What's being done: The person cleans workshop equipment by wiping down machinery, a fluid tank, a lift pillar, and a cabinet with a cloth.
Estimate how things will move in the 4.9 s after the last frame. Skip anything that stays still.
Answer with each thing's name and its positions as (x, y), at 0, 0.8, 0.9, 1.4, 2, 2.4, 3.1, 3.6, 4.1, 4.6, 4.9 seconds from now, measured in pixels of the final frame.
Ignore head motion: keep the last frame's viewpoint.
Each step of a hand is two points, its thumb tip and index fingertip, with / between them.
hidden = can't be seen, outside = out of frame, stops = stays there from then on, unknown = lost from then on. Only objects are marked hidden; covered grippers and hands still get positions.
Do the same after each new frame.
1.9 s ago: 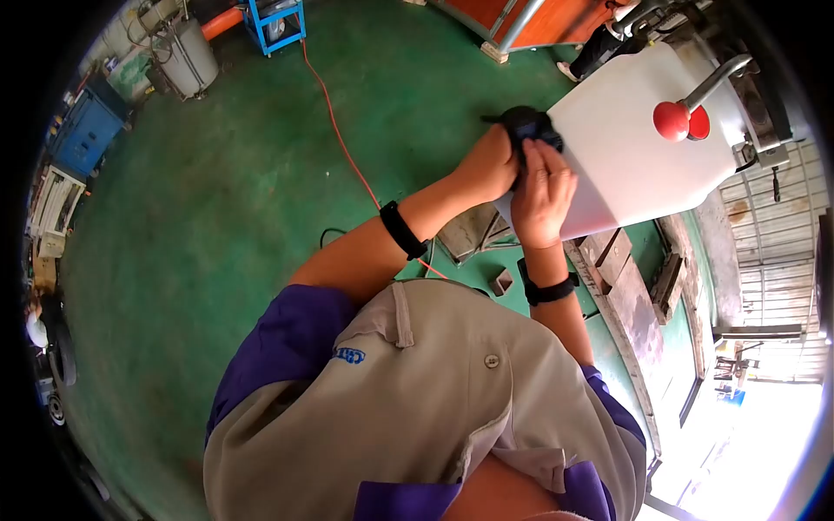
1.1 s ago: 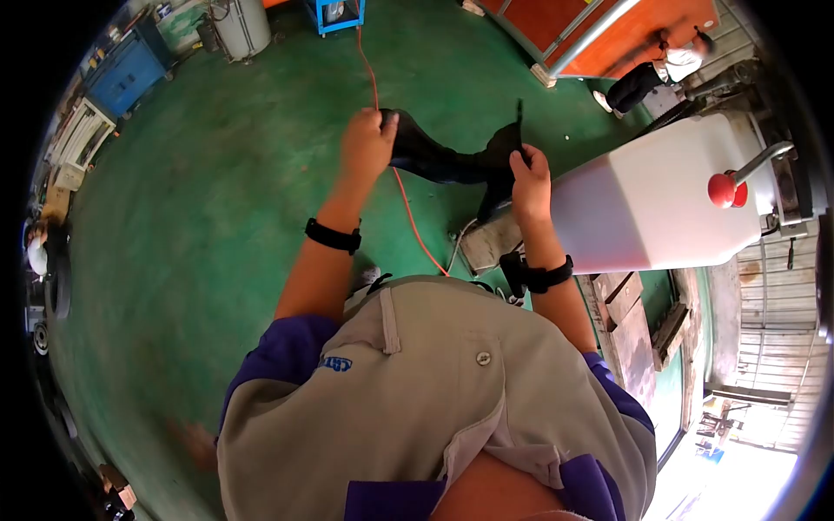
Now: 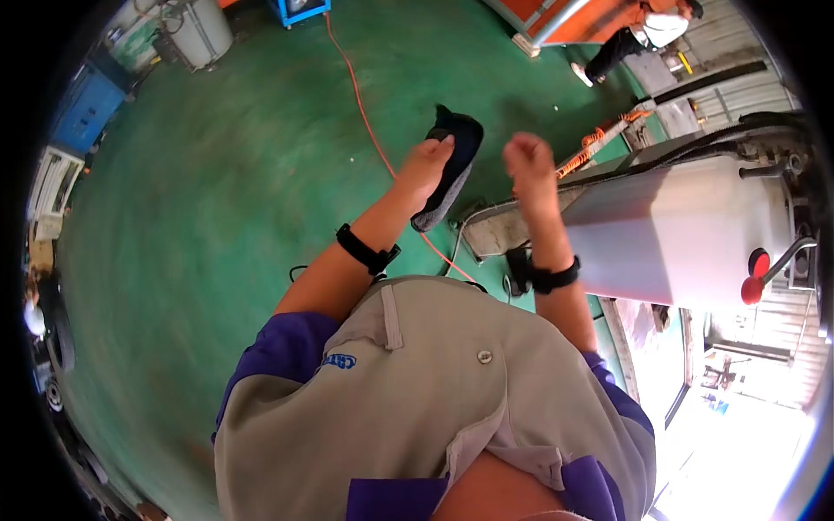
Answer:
dark blue cloth: (453, 162) (464, 153) (458, 155) (481, 189) (675, 238) (644, 252) (667, 233) (693, 214) (598, 227) (707, 207) (654, 208)
left hand: (452, 143)/(453, 159) (397, 140)/(389, 156) (388, 136)/(375, 150) (411, 97)/(422, 108) (641, 226)/(657, 170) (613, 242)/(619, 236) (635, 236)/(660, 218) (650, 219)/(669, 199) (563, 225)/(574, 207) (660, 234)/(681, 187) (609, 228)/(624, 189)
right hand: (498, 148)/(506, 140) (543, 140)/(537, 131) (537, 151)/(532, 143) (560, 225)/(562, 216) (666, 293)/(701, 299) (626, 270)/(649, 260) (655, 247)/(675, 233) (680, 232)/(702, 217) (591, 232)/(592, 222) (705, 229)/(727, 210) (640, 210)/(646, 190)

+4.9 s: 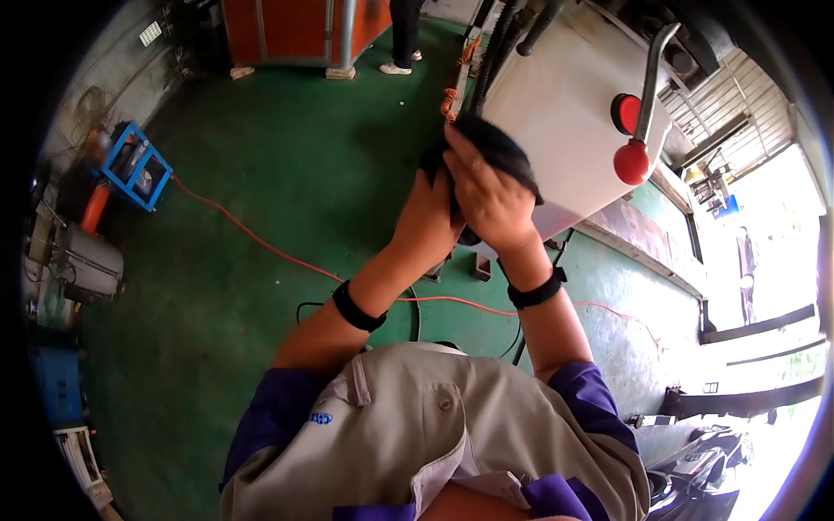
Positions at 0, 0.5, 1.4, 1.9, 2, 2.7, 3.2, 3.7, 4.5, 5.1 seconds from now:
dark blue cloth: (485, 154) (410, 241) (367, 224) (411, 224) (424, 225) (540, 200) (562, 199) (567, 196) (530, 217) (459, 263)
left hand: (467, 205)/(449, 161) (380, 265)/(370, 233) (333, 221)/(334, 192) (396, 229)/(409, 193) (407, 224)/(417, 188) (528, 227)/(530, 206) (532, 210)/(545, 195) (546, 216)/(551, 198) (516, 236)/(522, 214) (445, 279)/(447, 265)
right hand: (466, 175)/(455, 153) (418, 259)/(404, 251) (391, 261)/(419, 194) (398, 275)/(429, 209) (420, 270)/(444, 214) (527, 216)/(547, 208) (566, 213)/(576, 201) (563, 199)/(593, 186) (542, 220)/(548, 217) (472, 276)/(472, 264)

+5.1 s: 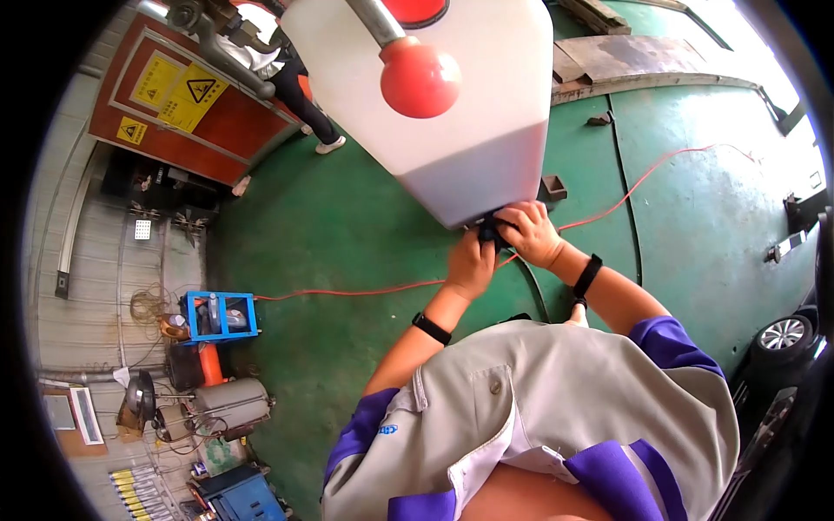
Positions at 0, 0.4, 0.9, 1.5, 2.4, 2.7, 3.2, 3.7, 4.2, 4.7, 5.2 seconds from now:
dark blue cloth: (491, 229) (475, 152) (501, 181) (501, 24) (511, 119) outside (509, 90) (511, 1) (501, 122) (483, 197) (423, 138)
left hand: (494, 249)/(486, 236) (480, 194)/(467, 175) (515, 205)/(498, 206) (553, 98)/(499, 47) (544, 156)/(514, 127) (565, 66)/(529, 1) (563, 127)/(514, 106) (553, 83)/(527, 26) (536, 160)/(495, 155) (512, 228)/(488, 219) (468, 177)/(434, 174)
right hand: (509, 236)/(500, 226) (509, 167)/(493, 153) (522, 196)/(513, 186) (547, 2)/outside (552, 119)/(525, 109) outside (546, 89)/(512, 63) (560, 1)/outside (517, 138)/(500, 121) (511, 215)/(487, 213) (462, 152)/(428, 143)

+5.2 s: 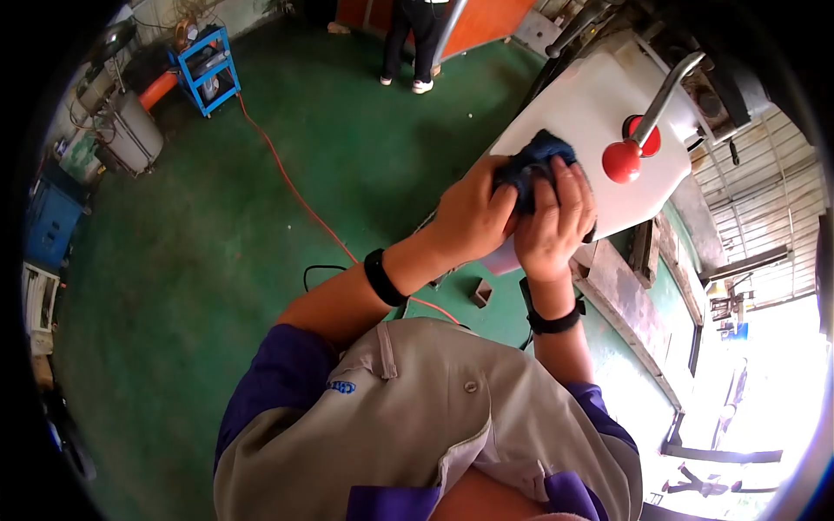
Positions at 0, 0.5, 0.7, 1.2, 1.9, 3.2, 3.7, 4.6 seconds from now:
dark blue cloth: (534, 167) (454, 206) (478, 176) (537, 147) (552, 154) (457, 234) (538, 220) (458, 287)
left hand: (512, 211)/(509, 186) (442, 249)/(436, 219) (454, 219)/(458, 181) (510, 175)/(514, 160) (516, 169)/(529, 152) (437, 245)/(446, 233) (507, 231)/(549, 216) (446, 285)/(454, 275)
right hand: (540, 198)/(541, 171) (455, 228)/(448, 212) (483, 203)/(482, 182) (529, 160)/(548, 155) (533, 170)/(567, 155) (456, 253)/(464, 236) (545, 260)/(564, 237) (456, 298)/(478, 285)

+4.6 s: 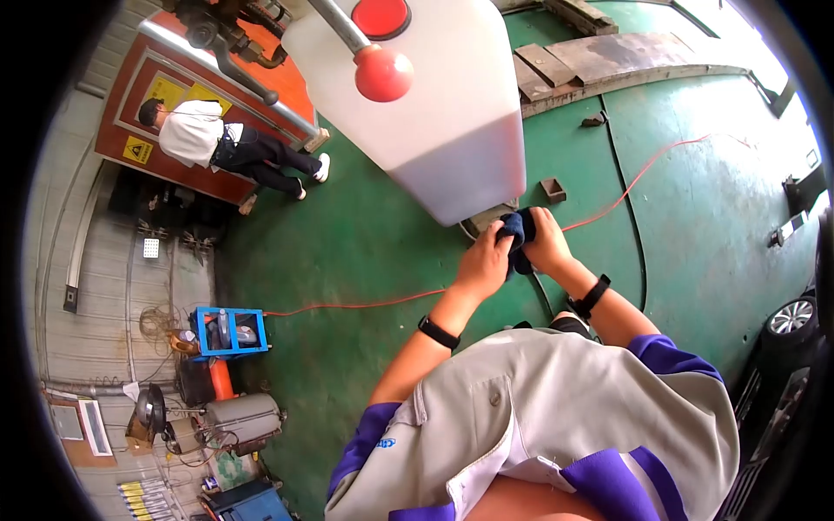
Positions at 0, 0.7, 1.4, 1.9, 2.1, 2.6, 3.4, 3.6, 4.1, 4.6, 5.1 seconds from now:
dark blue cloth: (517, 234) (478, 108) (475, 38) (491, 50) (486, 37) (471, 16) (472, 9) (472, 10) (464, 2) (462, 21) outside
left hand: (508, 246)/(504, 232) (434, 188)/(441, 169) (491, 74)/(466, 30) (491, 93)/(475, 57) (495, 76)/(477, 41) (509, 42)/(504, 39) (513, 63)/(486, 18) (511, 58)/(481, 17) (505, 32)/(460, 9) (492, 59)/(464, 23) (512, 13)/outside
right hand: (527, 240)/(526, 213) (494, 70)/(506, 13) (474, 1)/outside (504, 22)/outside (492, 10)/outside outside outside outside outside outside outside

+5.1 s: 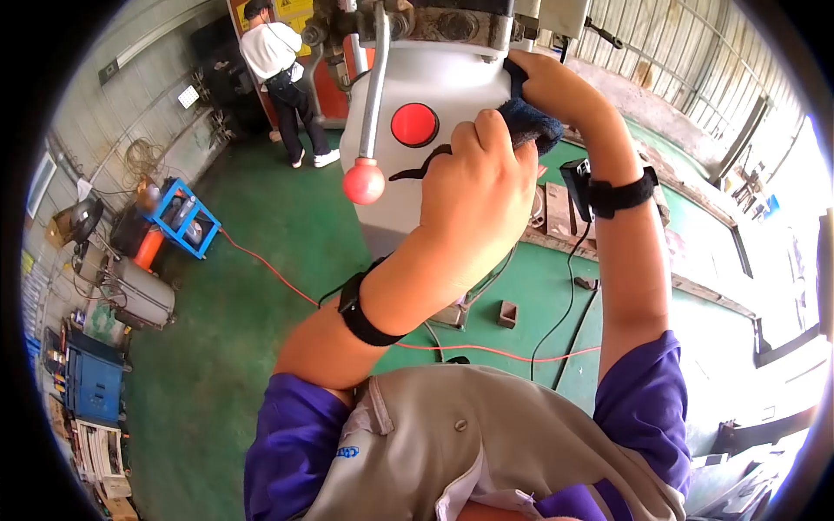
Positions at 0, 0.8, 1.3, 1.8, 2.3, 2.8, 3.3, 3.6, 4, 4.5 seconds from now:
dark blue cloth: (526, 120) (445, 177) (445, 273) (464, 158) (456, 211) (454, 298) (475, 212) (480, 244) (467, 284) (479, 285)
left hand: (523, 175)/(506, 150) (412, 209)/(426, 179) (425, 281)/(419, 270) (411, 192)/(413, 179) (439, 255)/(409, 233) (445, 307)/(439, 295) (461, 248)/(445, 233) (472, 278)/(461, 266) (463, 308)/(466, 295) (467, 308)/(470, 275)
right hand: (518, 82)/(503, 64) (475, 152)/(457, 127) (458, 282)/(453, 275) (479, 197)/(495, 153) (454, 247)/(474, 211) (467, 289)/(474, 271) (479, 237)/(493, 190) (487, 232)/(491, 197) (469, 274)/(472, 253) (487, 293)/(500, 263)

